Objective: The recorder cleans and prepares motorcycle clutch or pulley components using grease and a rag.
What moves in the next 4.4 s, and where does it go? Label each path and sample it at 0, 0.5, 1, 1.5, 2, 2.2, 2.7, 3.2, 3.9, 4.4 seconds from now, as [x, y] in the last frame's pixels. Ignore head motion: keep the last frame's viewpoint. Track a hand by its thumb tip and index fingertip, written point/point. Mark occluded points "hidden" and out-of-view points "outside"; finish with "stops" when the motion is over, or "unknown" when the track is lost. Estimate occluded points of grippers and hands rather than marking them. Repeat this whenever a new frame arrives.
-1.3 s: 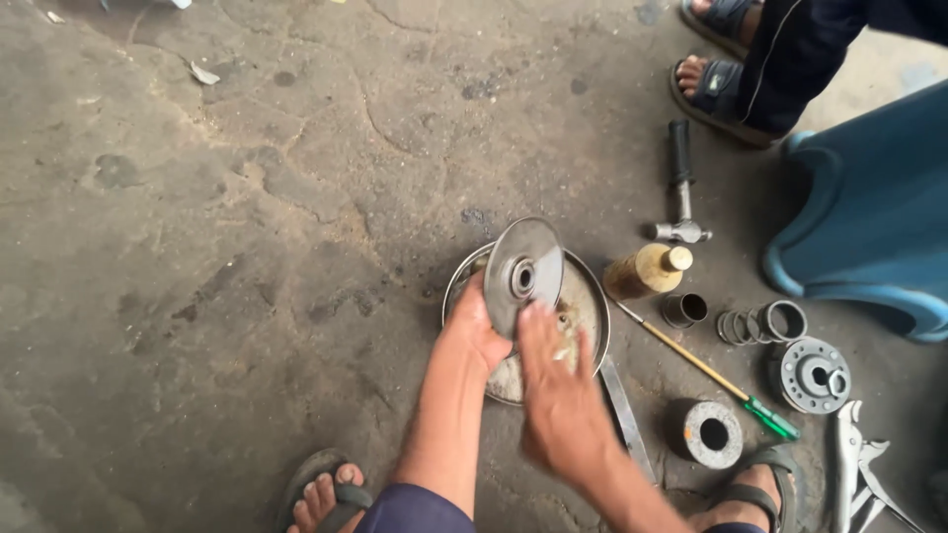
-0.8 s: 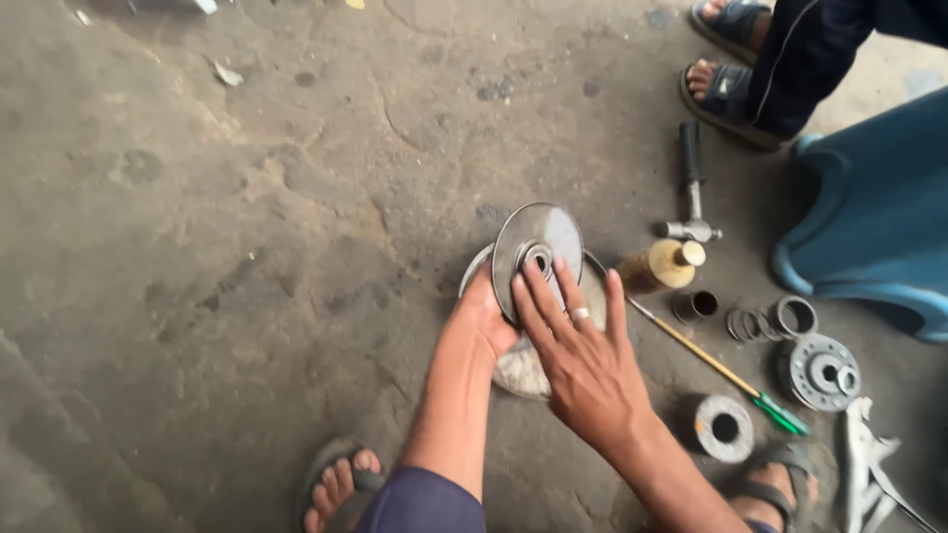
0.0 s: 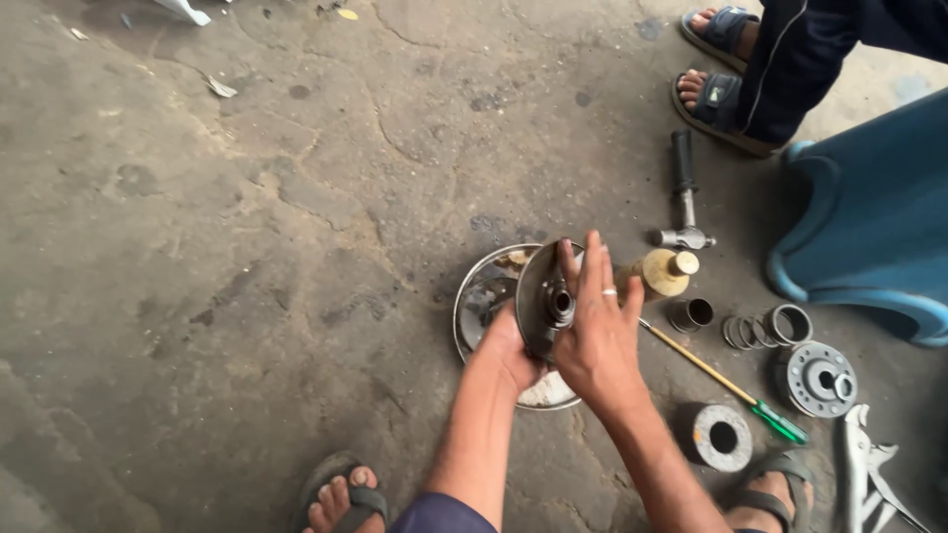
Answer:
metal pulley disc with shaft: [557, 302] [522, 266] [549, 277] [520, 278] [553, 281] [549, 297] [554, 304] [579, 308] [563, 327] [570, 308]
left hand: [541, 274]/[568, 278] [497, 256]/[526, 261] [529, 268]/[544, 272] [508, 263]/[536, 261] [524, 267]/[554, 269] [533, 263]/[565, 275] [556, 276]/[564, 282] [540, 254]/[535, 284] [547, 298]/[545, 295] [528, 308]/[527, 301]
right hand: [565, 331]/[569, 241] [563, 380]/[537, 298] [564, 360]/[559, 256] [574, 358]/[563, 286] [545, 368]/[550, 270] [588, 325]/[541, 247] [573, 287]/[607, 248] [559, 309]/[610, 242] [593, 289]/[561, 297] [577, 307]/[592, 248]

